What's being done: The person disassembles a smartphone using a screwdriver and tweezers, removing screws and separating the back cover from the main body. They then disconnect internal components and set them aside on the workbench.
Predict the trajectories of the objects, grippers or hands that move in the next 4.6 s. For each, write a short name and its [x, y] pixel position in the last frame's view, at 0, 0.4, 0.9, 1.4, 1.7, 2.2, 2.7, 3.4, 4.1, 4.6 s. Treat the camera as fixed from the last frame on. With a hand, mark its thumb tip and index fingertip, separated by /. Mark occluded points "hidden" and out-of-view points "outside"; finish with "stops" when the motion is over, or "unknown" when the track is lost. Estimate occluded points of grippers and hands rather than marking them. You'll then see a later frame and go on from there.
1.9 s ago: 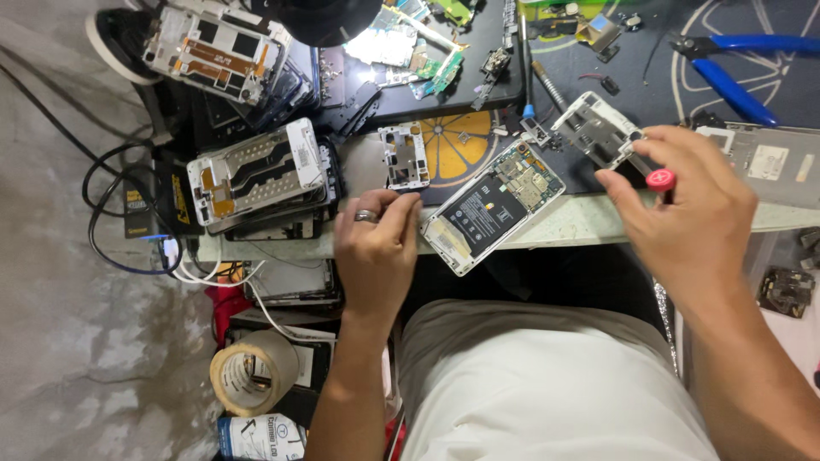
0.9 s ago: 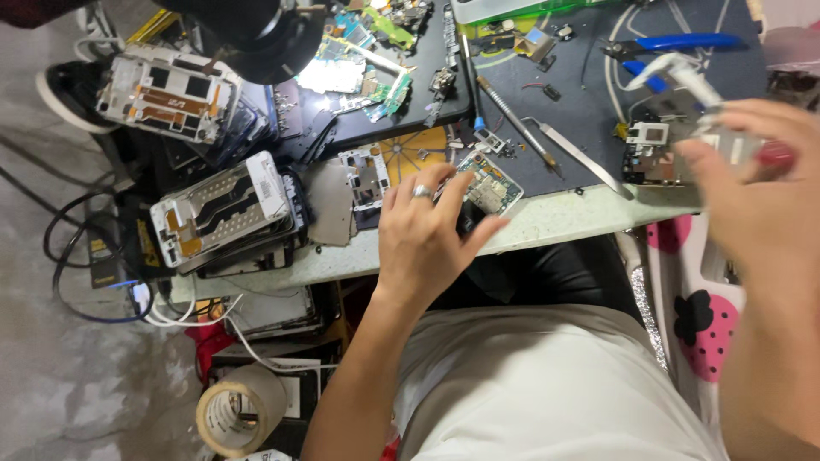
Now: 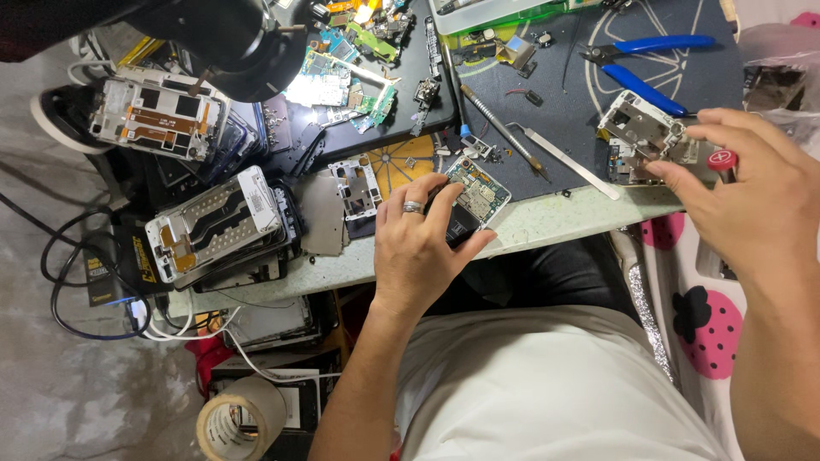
opened white smartphone with black battery: [461, 213] [457, 219] [449, 221] [447, 221] [442, 223] [442, 223] [442, 223] [450, 218] [455, 221] [457, 221]
red-capped precision screwdriver: [724, 164] [755, 178] [586, 168] [541, 150] [549, 168] [532, 202] [546, 201] [548, 229] [490, 242] [490, 244]
left hand: [489, 235]/[458, 189] [477, 238]/[455, 189] [471, 238]/[460, 191] [475, 236]/[457, 185] [476, 238]/[438, 174] [480, 239]/[437, 173] [479, 239]/[438, 176] [478, 233]/[451, 189] [473, 246]/[456, 197] [473, 249]/[452, 200]
right hand: [655, 166]/[697, 137] [704, 153]/[679, 166] [564, 171]/[583, 153] [521, 165]/[548, 104] [531, 180]/[561, 121] [514, 216]/[537, 156] [528, 211]/[553, 157] [541, 233]/[568, 218] [502, 247]/[484, 225] [498, 245]/[482, 228]

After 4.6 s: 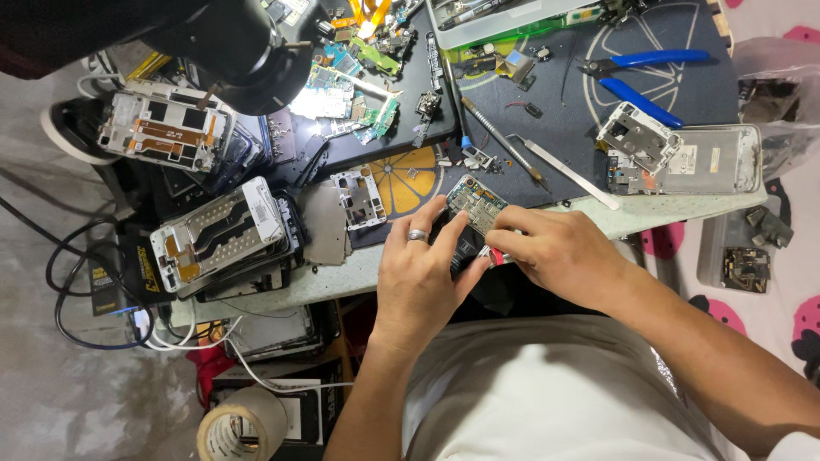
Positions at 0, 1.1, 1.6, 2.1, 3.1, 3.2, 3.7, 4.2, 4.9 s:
opened white smartphone with black battery: [468, 236] [468, 237] [487, 252] [488, 251] [488, 251] [486, 251] stops
red-capped precision screwdriver: [498, 256] [503, 239] [603, 215] [586, 212] [554, 223] [550, 224] [548, 235] [552, 227] [518, 229]
left hand: [481, 261]/[462, 213] [482, 265]/[463, 217] [493, 267]/[467, 229] [496, 267]/[467, 234] [498, 267]/[469, 233] [496, 266]/[468, 231] [489, 266]/[466, 228] [489, 267]/[441, 195] [497, 264]/[425, 190]
right hand: [507, 257]/[490, 241] [502, 245]/[499, 229] [588, 211]/[580, 211] [579, 211]/[606, 198] [580, 229]/[572, 215] [578, 232]/[565, 219] [563, 244]/[556, 229] [565, 237]/[563, 223] [513, 240]/[512, 221]

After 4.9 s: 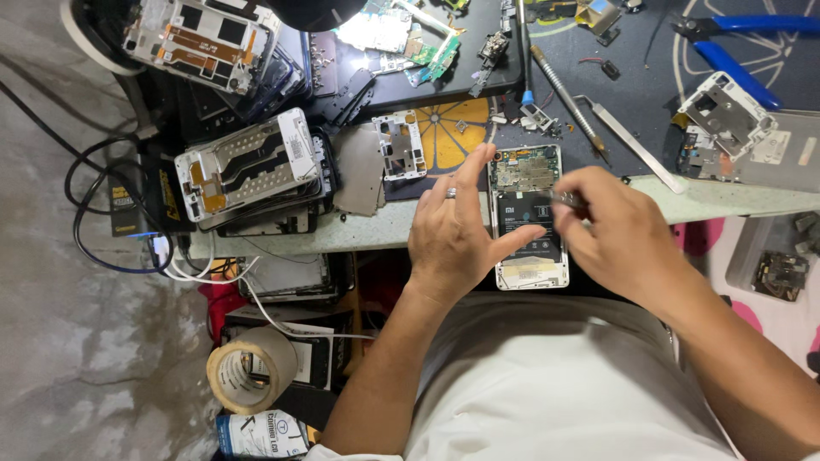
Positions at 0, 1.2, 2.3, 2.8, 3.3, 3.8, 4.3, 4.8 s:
opened white smartphone with black battery: [528, 216] [529, 234] [529, 224] [532, 224] [531, 219] stops
red-capped precision screwdriver: [568, 200] [505, 193] [522, 196] [521, 194] [563, 183] [537, 204] [532, 205] [537, 193]
left hand: [540, 233]/[479, 144] [532, 238]/[465, 141] [534, 238]/[471, 141] [534, 240]/[472, 142] [542, 232]/[509, 186] [539, 234]/[506, 203] stops
right hand: [560, 211]/[563, 190] [511, 200]/[513, 187] [527, 200]/[524, 186] [528, 202]/[530, 188] [561, 193]/[551, 174] [541, 213]/[533, 191] [538, 217]/[529, 194] [531, 197]/[532, 183]

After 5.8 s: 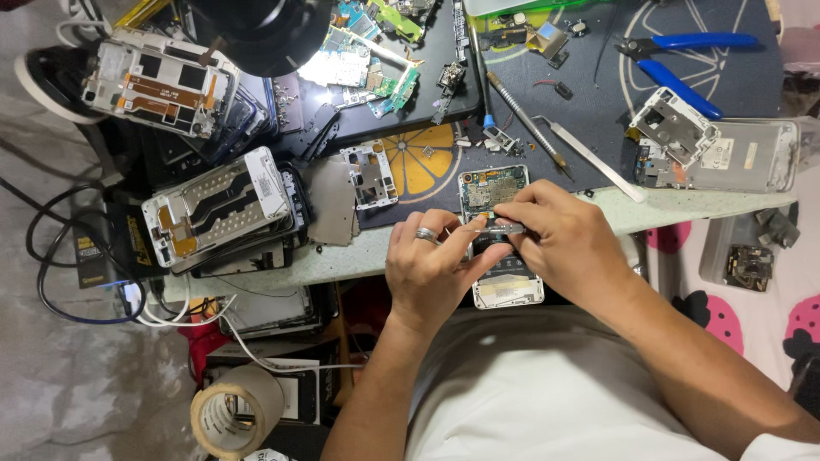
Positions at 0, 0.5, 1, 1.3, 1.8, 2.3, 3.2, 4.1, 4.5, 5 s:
red-capped precision screwdriver: [507, 228] [501, 228] [500, 226] [504, 211] [506, 214] [508, 209] [492, 209] [503, 205] [475, 195] [465, 199]
left hand: [505, 247]/[481, 219] [502, 247]/[483, 219] [505, 250]/[474, 234] [508, 252]/[480, 227] stops
right hand: [509, 233]/[500, 209] [511, 235]/[500, 215] [506, 233]/[500, 215] [499, 215]/[502, 203] [508, 219]/[508, 208] [501, 220]/[504, 205] [526, 240]/[507, 205] [513, 223]/[512, 204] [472, 208]/[474, 192] [476, 211]/[474, 196]

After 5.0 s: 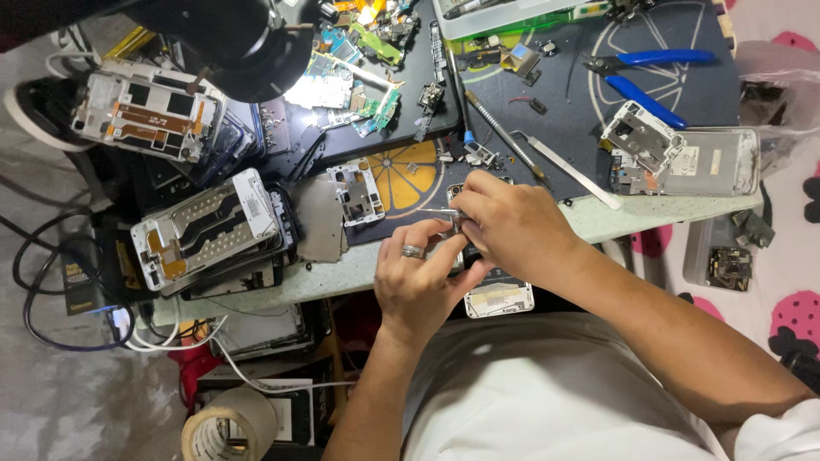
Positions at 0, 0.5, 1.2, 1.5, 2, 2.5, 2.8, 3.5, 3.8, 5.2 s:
opened white smartphone with black battery: [491, 262] [491, 257] [488, 248] [490, 247] [491, 247] [490, 246] [490, 245] [489, 245] [489, 245] [487, 235]
red-capped precision screwdriver: [450, 213] [456, 206] [500, 200] [518, 239] [530, 230] [519, 241] [519, 247] [515, 248] [506, 252] [517, 247]
left hand: [489, 259]/[464, 236] [490, 259]/[465, 237] [489, 259]/[467, 231] [488, 256]/[467, 230] [490, 256]/[468, 231] [486, 257]/[468, 230] [486, 257]/[468, 230] [486, 256]/[469, 229] [485, 259]/[469, 230] [472, 231]/[464, 223]
right hand: [461, 224]/[459, 209] [462, 216]/[460, 204] [494, 214]/[483, 193] [518, 240]/[494, 211] [508, 228]/[496, 214] [495, 241]/[489, 224] [494, 243]/[486, 225] [492, 245]/[480, 226] [491, 252]/[476, 234] [496, 257]/[493, 232]

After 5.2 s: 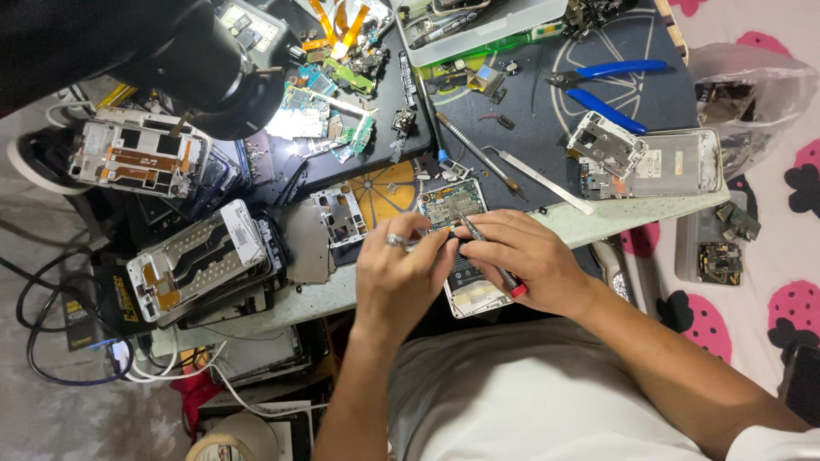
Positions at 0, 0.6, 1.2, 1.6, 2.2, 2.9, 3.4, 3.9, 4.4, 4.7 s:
red-capped precision screwdriver: [495, 259] [494, 259] [494, 259] [492, 258] [493, 258] [491, 257] [497, 262] [511, 265] [489, 252] [488, 253]
left hand: [450, 245]/[441, 238] [451, 243]/[441, 233] [448, 241]/[440, 232] [447, 241]/[440, 232] [447, 242]/[439, 234] [445, 241]/[439, 233] [442, 241]/[437, 234] [440, 243]/[432, 234] [445, 243]/[446, 221] [447, 253]/[445, 226]
right hand: [476, 269]/[469, 245] [475, 269]/[468, 246] [476, 268]/[469, 246] [476, 269]/[469, 247] [474, 269]/[469, 247] [473, 269]/[468, 248] [475, 284]/[471, 253] [490, 305]/[479, 259] [462, 257]/[463, 232] [460, 257]/[463, 234]

